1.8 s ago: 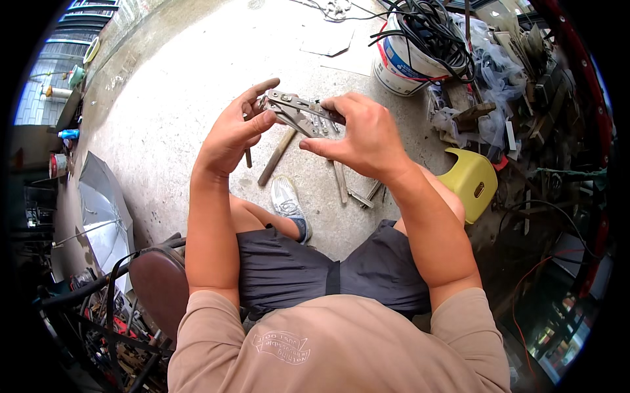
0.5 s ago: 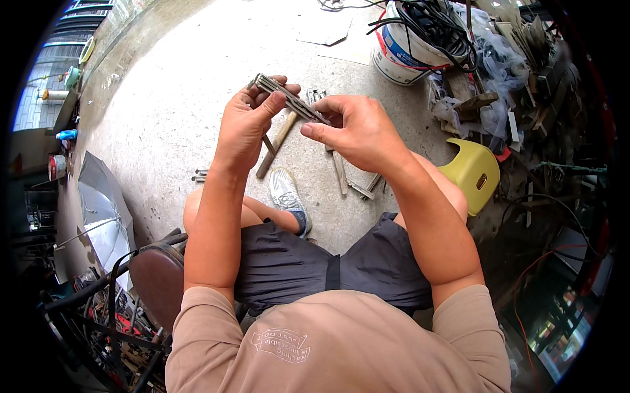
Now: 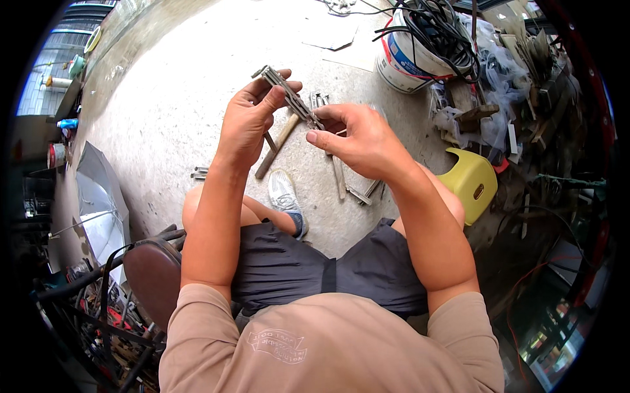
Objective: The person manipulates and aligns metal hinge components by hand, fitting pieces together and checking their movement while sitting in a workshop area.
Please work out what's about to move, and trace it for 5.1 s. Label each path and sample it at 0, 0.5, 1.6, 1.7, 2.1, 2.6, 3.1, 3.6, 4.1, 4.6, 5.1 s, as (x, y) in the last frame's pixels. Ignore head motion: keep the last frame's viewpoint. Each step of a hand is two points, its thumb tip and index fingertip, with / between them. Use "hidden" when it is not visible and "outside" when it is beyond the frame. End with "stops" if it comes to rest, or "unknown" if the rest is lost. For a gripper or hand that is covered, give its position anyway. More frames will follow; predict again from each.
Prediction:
folding metal hinge: (292, 97) (299, 89) (301, 89) (304, 89) (302, 86) (311, 89) (313, 91) (311, 91) (319, 82) stops
thin metal punch rod: (270, 140) (275, 155) hidden hidden hidden hidden hidden (276, 165) (281, 158) (289, 153) (293, 153)
left hand: (282, 85)/(286, 76) (314, 106)/(304, 74) (315, 113)/(310, 91) (315, 113)/(309, 92) (317, 104)/(305, 104) (320, 106)/(310, 106) (319, 107)/(313, 108) (323, 118)/(321, 112) (319, 104)/(312, 78) (320, 98)/(320, 83) (318, 99)/(326, 87)
right hand: (311, 137)/(316, 125) (315, 130)/(319, 122) (320, 127)/(322, 116) (320, 126)/(323, 117) (324, 122)/(323, 112) (326, 122)/(324, 116) (328, 122)/(326, 118) (332, 119)/(330, 117) (340, 108)/(328, 109) (345, 107)/(324, 114) (346, 108)/(324, 115)

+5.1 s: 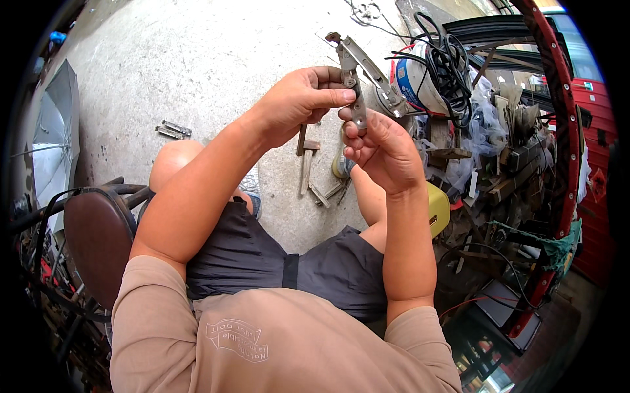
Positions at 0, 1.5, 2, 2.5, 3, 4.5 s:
folding metal hinge: (358, 79) (348, 69) (354, 69) (346, 69) (345, 74) (343, 77)
left hand: (353, 96)/(355, 87) (355, 99)/(344, 78) (357, 102)/(348, 79) (351, 98)/(344, 74) (355, 103)/(358, 78) (353, 100)/(357, 81)
right hand: (375, 115)/(348, 112) (353, 111)/(359, 89) (344, 118)/(345, 91) (343, 118)/(349, 90) (340, 123)/(342, 97) (340, 121)/(344, 106)

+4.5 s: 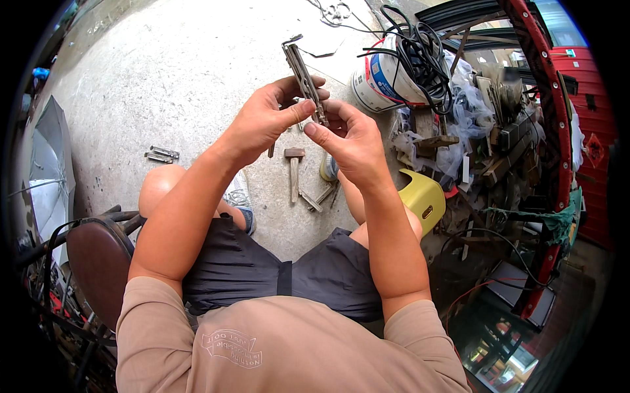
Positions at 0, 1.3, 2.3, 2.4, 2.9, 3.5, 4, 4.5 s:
folding metal hinge: (305, 83) (304, 81) (297, 87) (299, 90) (300, 96) (301, 105) (304, 90) (301, 85)
thin metal punch rod: (272, 148) (274, 149) (267, 159) (263, 162) hidden hidden hidden (265, 154)
left hand: (316, 105)/(321, 85) (320, 111)/(319, 82) (311, 111)/(315, 93) (312, 114)/(315, 101) (310, 124)/(305, 116) (317, 144)/(311, 128) (320, 126)/(316, 104) (314, 106)/(317, 81)
right hand: (307, 126)/(312, 111) (315, 125)/(321, 105) (321, 127)/(320, 98) (321, 129)/(317, 97) (316, 137)/(312, 105) (316, 146)/(313, 117) (319, 136)/(315, 98) (304, 135)/(316, 95)

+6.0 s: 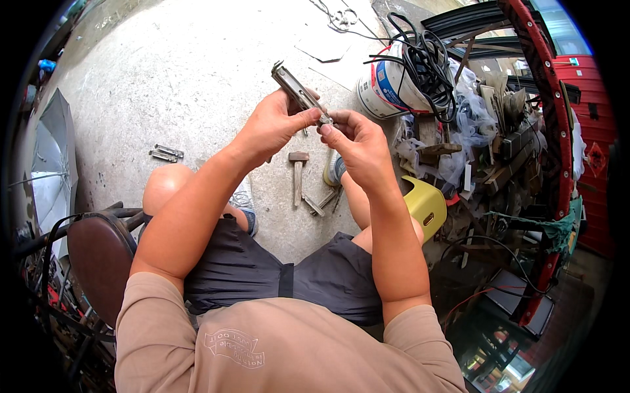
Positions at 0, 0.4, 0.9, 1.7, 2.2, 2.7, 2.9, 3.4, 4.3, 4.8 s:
folding metal hinge: (300, 94) (302, 94) (313, 98) (309, 98) (306, 98) (305, 95) (306, 95) (303, 99) (302, 97) (296, 98)
thin metal punch rod: (269, 159) (263, 161) (256, 164) hidden hidden hidden hidden (275, 159) (270, 160) (271, 169)
left hand: (320, 111)/(317, 102) (318, 116)/(315, 112) (326, 133)/(327, 119) (326, 131)/(323, 94) (325, 129)/(320, 100) (324, 125)/(318, 96) (327, 126)/(319, 93) (325, 119)/(318, 94) (319, 121)/(315, 102) (313, 115)/(313, 107)
right hand: (324, 128)/(325, 119) (327, 127)/(332, 119) (357, 114)/(360, 107) (318, 148)/(330, 124) (316, 145)/(324, 132) (315, 140)/(322, 133) (316, 138)/(323, 135) (320, 135)/(327, 133) (324, 127)/(322, 131) (320, 130)/(328, 126)

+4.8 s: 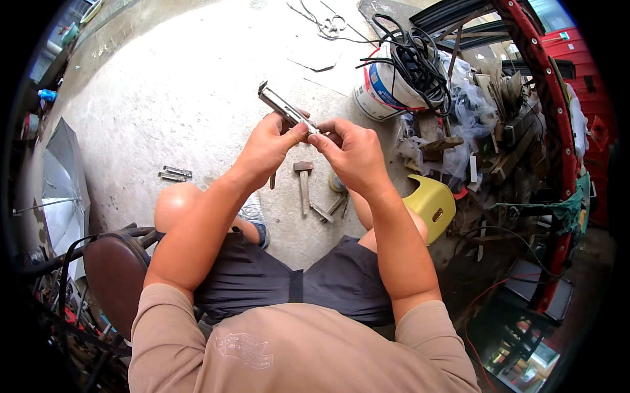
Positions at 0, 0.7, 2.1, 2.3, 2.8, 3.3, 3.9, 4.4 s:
folding metal hinge: (288, 111) (294, 137) (310, 246) (309, 242) (306, 238) (306, 243) (313, 244) (322, 239)
left hand: (307, 125)/(307, 117) (298, 175)/(307, 157) (316, 271)/(318, 232) (316, 267)/(317, 231) (313, 259)/(311, 233) (317, 255)/(316, 245) (323, 254)/(324, 240) (325, 249)/(329, 236)
right hand: (314, 138)/(322, 134) (339, 145)/(349, 144) (312, 283)/(318, 257) (312, 277)/(313, 257) (311, 270)/(311, 248) (318, 266)/(322, 252) (321, 269)/(329, 258) (325, 267)/(341, 260)

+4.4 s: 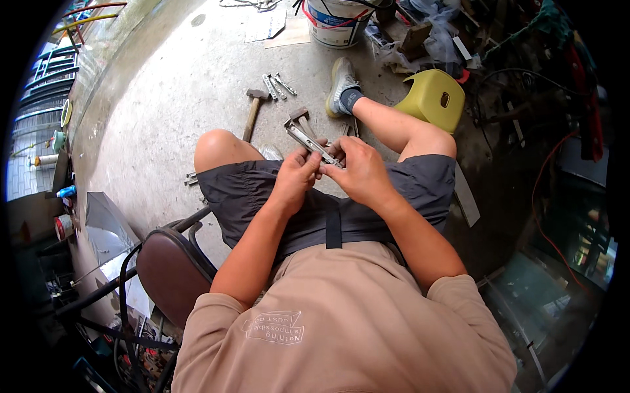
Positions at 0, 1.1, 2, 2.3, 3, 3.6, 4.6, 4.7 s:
folding metal hinge: (312, 144) (331, 143) (326, 152) (324, 153) (321, 153) (319, 151) (312, 151) (309, 151)
left hand: (319, 152)/(323, 144) (333, 168)/(339, 155) (336, 174)/(332, 144) (337, 170)/(334, 152) (333, 171)/(332, 152) (333, 168)/(330, 150) (323, 158)/(323, 145) (320, 158)/(321, 146)
right hand: (325, 168)/(338, 156) (362, 147)/(366, 134) (337, 190)/(345, 164) (336, 186)/(343, 173) (334, 186)/(341, 171) (333, 182)/(341, 171) (328, 174)/(337, 165) (326, 174)/(335, 164)

